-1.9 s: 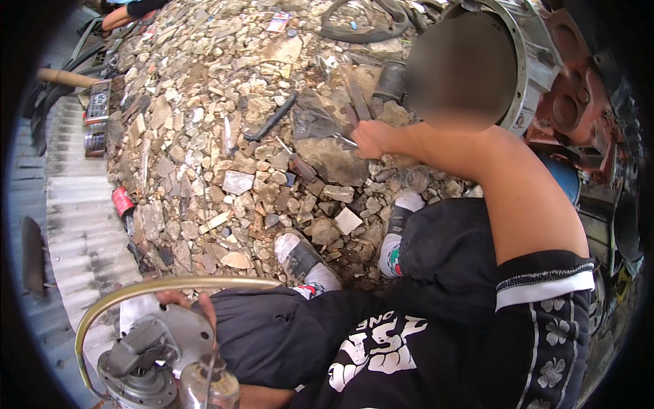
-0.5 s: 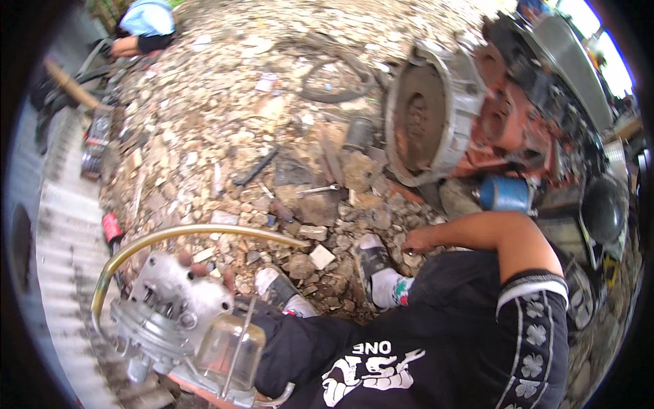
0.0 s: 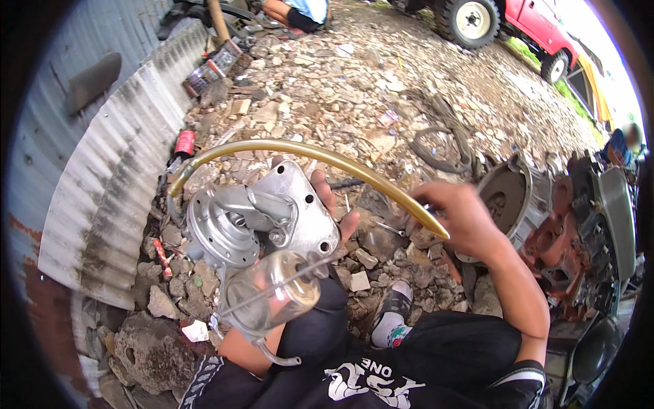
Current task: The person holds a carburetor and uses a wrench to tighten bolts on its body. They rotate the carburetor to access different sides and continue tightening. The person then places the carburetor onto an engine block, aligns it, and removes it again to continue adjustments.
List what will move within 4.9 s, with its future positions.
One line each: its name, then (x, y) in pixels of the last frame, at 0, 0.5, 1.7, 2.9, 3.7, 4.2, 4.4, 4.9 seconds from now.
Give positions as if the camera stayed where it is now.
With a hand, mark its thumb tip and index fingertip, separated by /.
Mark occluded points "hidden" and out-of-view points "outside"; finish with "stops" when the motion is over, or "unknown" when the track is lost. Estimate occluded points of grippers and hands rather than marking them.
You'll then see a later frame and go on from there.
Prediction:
metal carburetor with glass bowl and yellow hose: (261, 233) (213, 241) (236, 263) (218, 231) (291, 190) (330, 240) (315, 256) outside
large silver open-end wrench: (425, 210) (393, 188) hidden (368, 182) (362, 180) (421, 250) (472, 309) (568, 229)
left hand: (260, 192)/(304, 172) (215, 210)/(250, 178) (179, 252)/(205, 193) (216, 196)/(245, 183) (285, 168)/(302, 179) (323, 211)/(360, 232) (303, 211)/(354, 239) outside
right hand: (422, 215)/(417, 199) (408, 221)/(387, 225) (301, 261)/(300, 272) (373, 186)/(361, 200) (359, 181)/(352, 194) (427, 253)/(422, 262) (474, 311)/(470, 316) (569, 224)/(561, 242)

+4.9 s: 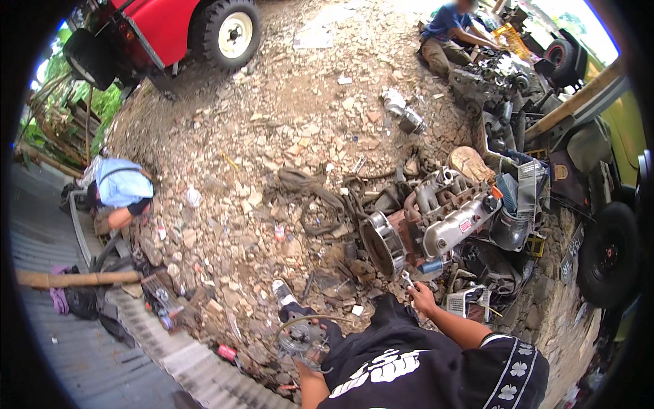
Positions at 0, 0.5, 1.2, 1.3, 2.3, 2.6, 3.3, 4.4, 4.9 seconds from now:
metal carburetor with glass bowl and yellow hose: (302, 340) (217, 280) (277, 105) (286, 102) (398, 58) (435, 89) (401, 109) (446, 111) (435, 111)
large silver open-end wrench: (411, 283) (346, 260) (394, 151) (399, 144) (438, 65) (435, 90) (413, 95) (434, 88) (437, 93)
left hand: (284, 328)/(307, 318) (218, 254)/(242, 259) (283, 89)/(303, 102) (290, 85)/(309, 99) (390, 55)/(395, 55) (422, 89)/(416, 87) (394, 108)/(386, 111) (443, 108)/(437, 98) (427, 106)/(428, 95)
right hand: (409, 287)/(410, 290) (344, 263)/(342, 266) (385, 149)/(381, 150) (392, 143)/(388, 145) (439, 65)/(441, 68) (435, 91)/(438, 94) (413, 95)/(416, 96) (435, 87)/(433, 92) (440, 94)/(438, 93)

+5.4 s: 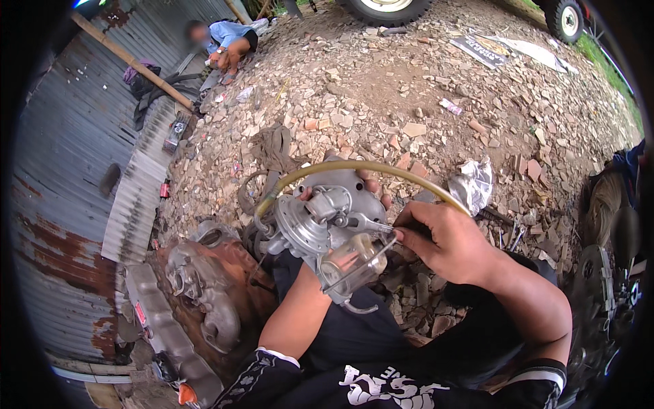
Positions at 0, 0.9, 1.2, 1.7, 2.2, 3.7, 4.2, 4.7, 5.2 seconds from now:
metal carburetor with glass bowl and yellow hose: (329, 227) (352, 236) (363, 239) (345, 224) (358, 239) (343, 216) (329, 228) (348, 232) (364, 258)
large silver open-end wrench: (382, 228) (402, 245) (411, 232) (413, 229) (415, 226) (413, 224) (402, 266) (414, 252) (427, 235)
left hand: (307, 189)/(361, 170) (312, 204)/(362, 171) (335, 200)/(391, 181) (317, 188)/(348, 158) (327, 195)/(393, 175) (334, 176)/(357, 154) (290, 199)/(315, 158) (299, 216)/(336, 166) (331, 224)/(369, 165)
right hand: (398, 237)/(406, 229) (399, 258)/(398, 255) (428, 241)/(431, 232) (387, 265)/(385, 253) (438, 237)/(438, 227) (433, 231)/(416, 219) (402, 264)/(386, 263) (393, 270)/(383, 265) (452, 230)/(447, 228)

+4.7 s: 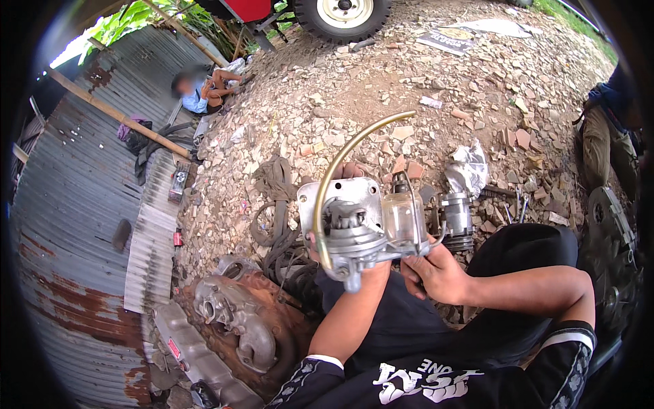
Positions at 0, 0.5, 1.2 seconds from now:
metal carburetor with glass bowl and yellow hose: (356, 227) (374, 242) (352, 225)
large silver open-end wrench: (418, 231) (425, 212) hidden
left hand: (310, 220)/(333, 173) (338, 217)/(359, 163) (314, 214)/(329, 168)
right hand: (405, 253)/(394, 251) (446, 201)/(442, 202) (420, 240)/(410, 234)

